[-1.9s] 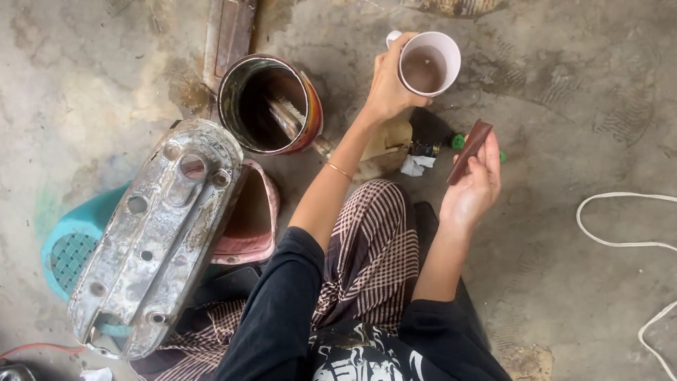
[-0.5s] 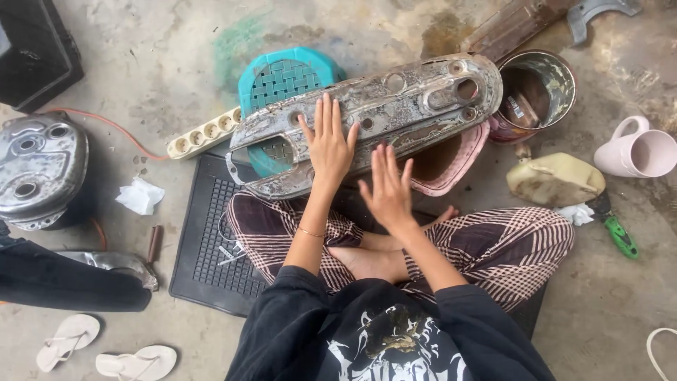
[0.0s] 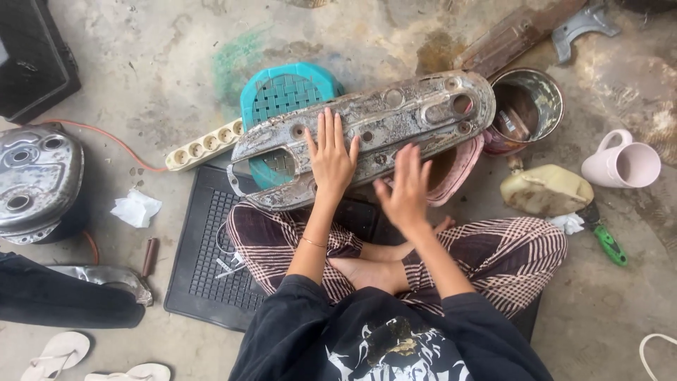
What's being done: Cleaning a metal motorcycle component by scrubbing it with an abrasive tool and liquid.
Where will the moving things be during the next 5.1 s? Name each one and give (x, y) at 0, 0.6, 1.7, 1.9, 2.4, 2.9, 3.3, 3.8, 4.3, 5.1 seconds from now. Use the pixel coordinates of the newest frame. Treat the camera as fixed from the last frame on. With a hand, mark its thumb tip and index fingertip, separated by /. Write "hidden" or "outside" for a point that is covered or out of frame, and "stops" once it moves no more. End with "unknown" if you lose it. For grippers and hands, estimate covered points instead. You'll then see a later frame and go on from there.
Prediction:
right hand: (375, 178)/(400, 148) (400, 166)/(429, 138) (391, 177)/(410, 146) (426, 157)/(457, 133) (380, 187)/(398, 154) (368, 193)/(390, 159) (421, 160)/(451, 134) (371, 191)/(391, 157) (379, 178)/(409, 147) (391, 171)/(424, 141)

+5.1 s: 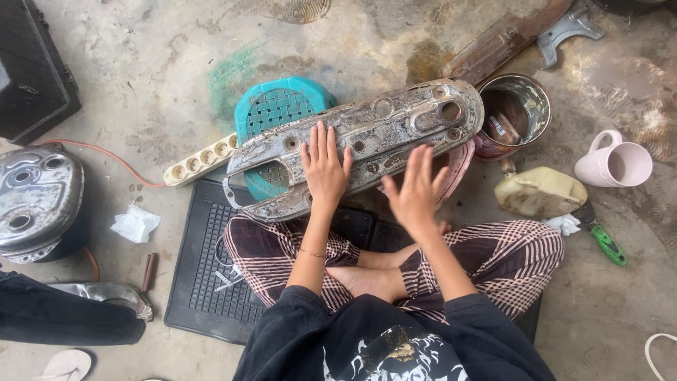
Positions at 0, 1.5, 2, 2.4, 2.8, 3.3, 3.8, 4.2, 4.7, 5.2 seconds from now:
right hand: (381, 177)/(413, 147) (411, 162)/(446, 138) (353, 209)/(374, 170) (411, 164)/(449, 137) (351, 208)/(375, 166) (417, 162)/(452, 136) (359, 206)/(376, 168) (408, 168)/(441, 139) (352, 208)/(370, 172) (386, 175)/(420, 145)

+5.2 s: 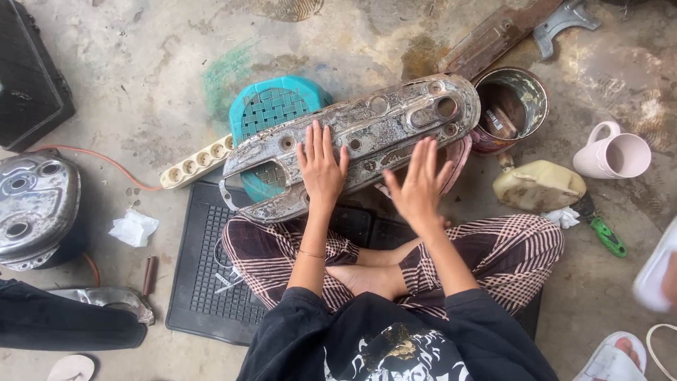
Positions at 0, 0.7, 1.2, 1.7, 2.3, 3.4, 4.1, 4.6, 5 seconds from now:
right hand: (382, 173)/(416, 141) (414, 161)/(450, 135) (362, 195)/(383, 159) (378, 175)/(409, 142) (400, 164)/(432, 135) (404, 161)/(439, 135) (400, 166)/(432, 136) (347, 203)/(368, 167) (398, 167)/(428, 137)

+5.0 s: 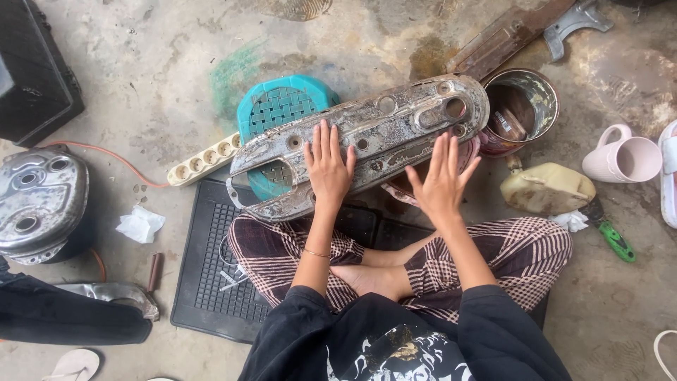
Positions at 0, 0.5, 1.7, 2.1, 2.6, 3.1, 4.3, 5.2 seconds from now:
folded brown sandpaper: (444, 134) hidden hidden hidden hidden hidden hidden (386, 159)
right hand: (405, 168)/(436, 138) (353, 202)/(373, 165) (388, 175)/(413, 145) (410, 160)/(442, 136) (377, 183)/(401, 152) (387, 173)/(418, 143) (353, 197)/(374, 165) (357, 189)/(381, 159)

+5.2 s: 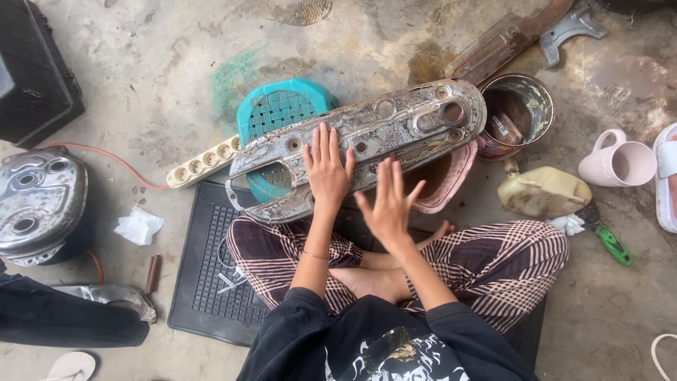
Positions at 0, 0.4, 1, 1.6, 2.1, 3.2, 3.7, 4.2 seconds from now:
right hand: (356, 191)/(380, 162) (385, 180)/(406, 151) (369, 186)/(394, 156) (424, 159)/(449, 136) (355, 199)/(373, 166) (449, 157)/(447, 140) (450, 151)/(440, 141) (457, 130)/(433, 128)

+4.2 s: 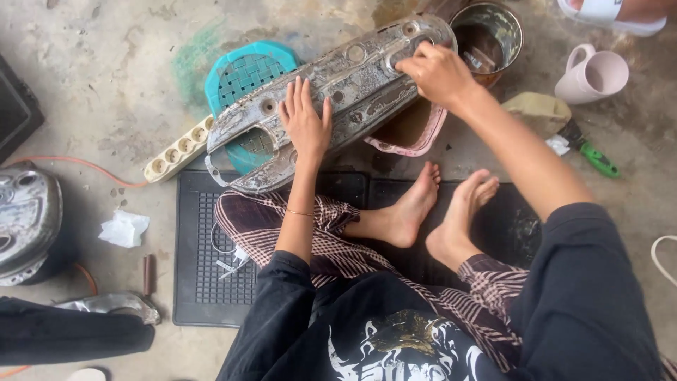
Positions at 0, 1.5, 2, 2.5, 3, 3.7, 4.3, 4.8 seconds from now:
folded brown sandpaper: hidden (423, 80) (432, 79) (385, 103) (394, 99) (371, 111) (371, 110) (395, 94)
left hand: (327, 97)/(306, 79) (329, 83)/(311, 62) (329, 85)/(312, 62) (331, 83)/(311, 61) (339, 81)/(311, 59) stops
right hand: (421, 65)/(397, 67) (412, 99)/(402, 94) (421, 95)/(411, 91) (380, 118)/(371, 115) (389, 111)/(378, 111) (369, 122)/(359, 121) (365, 125)/(355, 123) (386, 110)/(376, 108)

